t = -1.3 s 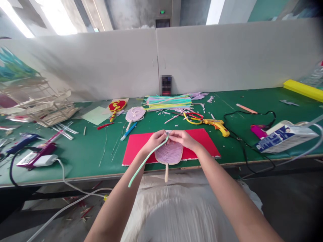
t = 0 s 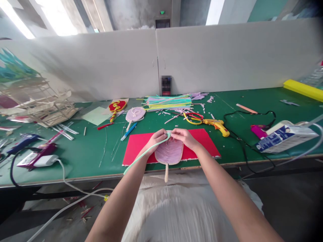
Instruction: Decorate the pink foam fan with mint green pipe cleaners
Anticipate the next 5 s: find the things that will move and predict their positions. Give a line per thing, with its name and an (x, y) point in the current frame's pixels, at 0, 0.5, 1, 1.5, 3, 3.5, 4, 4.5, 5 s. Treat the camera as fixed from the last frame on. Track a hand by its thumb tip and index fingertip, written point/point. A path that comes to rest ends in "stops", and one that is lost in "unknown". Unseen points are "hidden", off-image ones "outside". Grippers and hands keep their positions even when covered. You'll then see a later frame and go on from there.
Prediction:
mint green pipe cleaner: (147, 151) (151, 154) (154, 156) (151, 153) (150, 152) (153, 144) (149, 140) (148, 136) (155, 129)
left hand: (168, 134)/(167, 139) (169, 135)/(168, 138) (170, 136)/(167, 140) (170, 136)/(169, 139) (167, 134)/(165, 138) (165, 131)/(168, 135) (167, 133)/(168, 133) (166, 132)/(165, 132) (168, 134)/(168, 134)
right hand: (171, 135)/(169, 137) (170, 134)/(171, 137) (170, 134)/(171, 137) (171, 133)/(172, 136) (169, 136)/(170, 139) (172, 131)/(173, 132) (172, 131)/(172, 131) (171, 132)/(170, 135) (172, 130)/(172, 134)

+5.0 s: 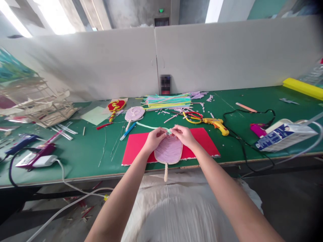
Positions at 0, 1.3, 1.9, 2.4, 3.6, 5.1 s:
mint green pipe cleaner: (154, 128) (157, 129) (157, 130) (160, 134) (159, 134) (147, 137)

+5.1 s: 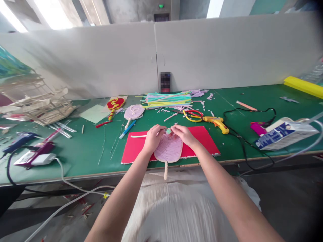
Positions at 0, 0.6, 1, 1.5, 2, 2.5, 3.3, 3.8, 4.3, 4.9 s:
mint green pipe cleaner: (146, 136) (152, 127) (157, 124) (157, 127) (159, 124) (159, 122) (159, 125) (157, 123) (156, 125) (158, 126)

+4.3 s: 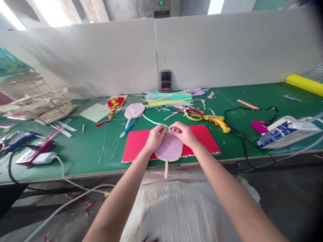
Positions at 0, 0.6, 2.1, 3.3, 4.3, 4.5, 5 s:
mint green pipe cleaner: (157, 124) (159, 125) (183, 119) (185, 121) (182, 130) (183, 129) (183, 124)
left hand: (166, 129)/(167, 132) (166, 130)/(167, 132) (169, 130)/(171, 131) (165, 130)/(164, 134) (161, 125)/(162, 131) (158, 123)/(164, 129) (164, 130)/(162, 129)
right hand: (170, 132)/(169, 129) (171, 132)/(170, 131) (175, 125)/(177, 123) (169, 130)/(169, 131) (175, 125)/(170, 125) (176, 124)/(172, 125) (179, 121)/(175, 123)

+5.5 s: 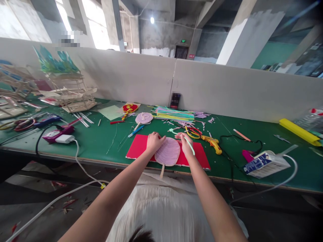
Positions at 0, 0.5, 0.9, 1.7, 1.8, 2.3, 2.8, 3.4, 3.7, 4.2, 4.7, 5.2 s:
pink foam fan with wooden handle: (167, 153) (166, 149) (166, 149) (166, 149) (166, 150) (166, 151) (164, 154) (164, 150) (167, 145) stops
left hand: (165, 137)/(161, 140) (162, 133)/(159, 135) (162, 133)/(163, 131) (164, 135)/(164, 132) (163, 135)/(164, 132) (161, 137)/(163, 135) (159, 140)/(161, 138) (162, 136)/(164, 134) (163, 132)/(164, 131) (163, 130)/(164, 132) (167, 134)/(166, 131) (164, 130)/(164, 131)
right hand: (181, 134)/(177, 135) (180, 135)/(178, 134) (177, 137)/(175, 138) (178, 136)/(177, 136) (179, 135)/(178, 136) (177, 137)/(177, 139) (175, 140)/(176, 143) (180, 131)/(181, 134) (179, 131)/(179, 133) (175, 133)/(175, 134) (178, 131)/(177, 132) (175, 133)/(174, 134)

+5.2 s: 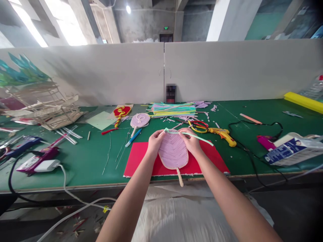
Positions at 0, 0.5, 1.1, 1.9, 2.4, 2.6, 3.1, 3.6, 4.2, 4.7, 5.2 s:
mint green pipe cleaner: (189, 134) (189, 134) (190, 134) (190, 134) (190, 134) (191, 134) (191, 134) (197, 134) (197, 133) (195, 125) (194, 123)
left hand: (166, 132)/(166, 131) (166, 132)/(165, 132) (167, 132)/(166, 132) (166, 132)/(165, 132) (165, 131)/(165, 132) (164, 131)/(165, 132) (167, 132)/(167, 132) (172, 135)/(171, 136) (173, 136)/(172, 137) (173, 138)/(173, 136) (171, 138)/(173, 137)

